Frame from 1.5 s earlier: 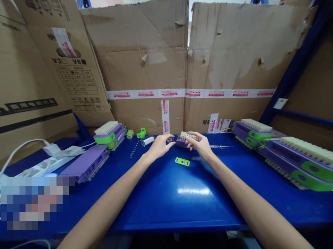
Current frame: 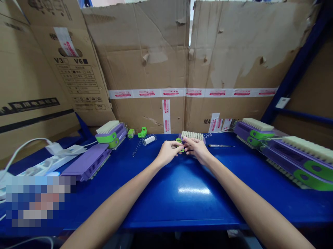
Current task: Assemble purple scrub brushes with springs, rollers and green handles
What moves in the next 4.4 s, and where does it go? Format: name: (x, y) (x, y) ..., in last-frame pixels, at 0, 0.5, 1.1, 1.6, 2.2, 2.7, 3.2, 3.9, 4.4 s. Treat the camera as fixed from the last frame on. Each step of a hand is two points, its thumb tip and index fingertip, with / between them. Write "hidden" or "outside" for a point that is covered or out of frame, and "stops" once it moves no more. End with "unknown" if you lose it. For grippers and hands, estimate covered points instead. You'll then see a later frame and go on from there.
metal coil spring: (201, 138) (198, 141) (191, 146) (190, 147) (189, 146) (190, 146) (188, 146) (190, 153) (184, 143)
left hand: (184, 147)/(184, 147) (181, 144)/(179, 146) (179, 144)/(178, 146) (178, 146)/(176, 135) (177, 146)/(178, 139) (177, 146)/(180, 140) (179, 148)/(181, 141) (185, 151)/(185, 143) (185, 152)/(184, 141)
right hand: (183, 137)/(183, 141) (181, 144)/(181, 141) (181, 149)/(178, 144) (180, 148)/(177, 143) (179, 148)/(177, 143) (179, 148)/(178, 143) (178, 148)/(178, 145) (178, 150)/(181, 147) (183, 147)/(180, 147)

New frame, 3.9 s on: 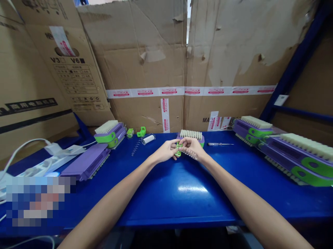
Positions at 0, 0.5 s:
metal coil spring: (189, 151) (183, 142)

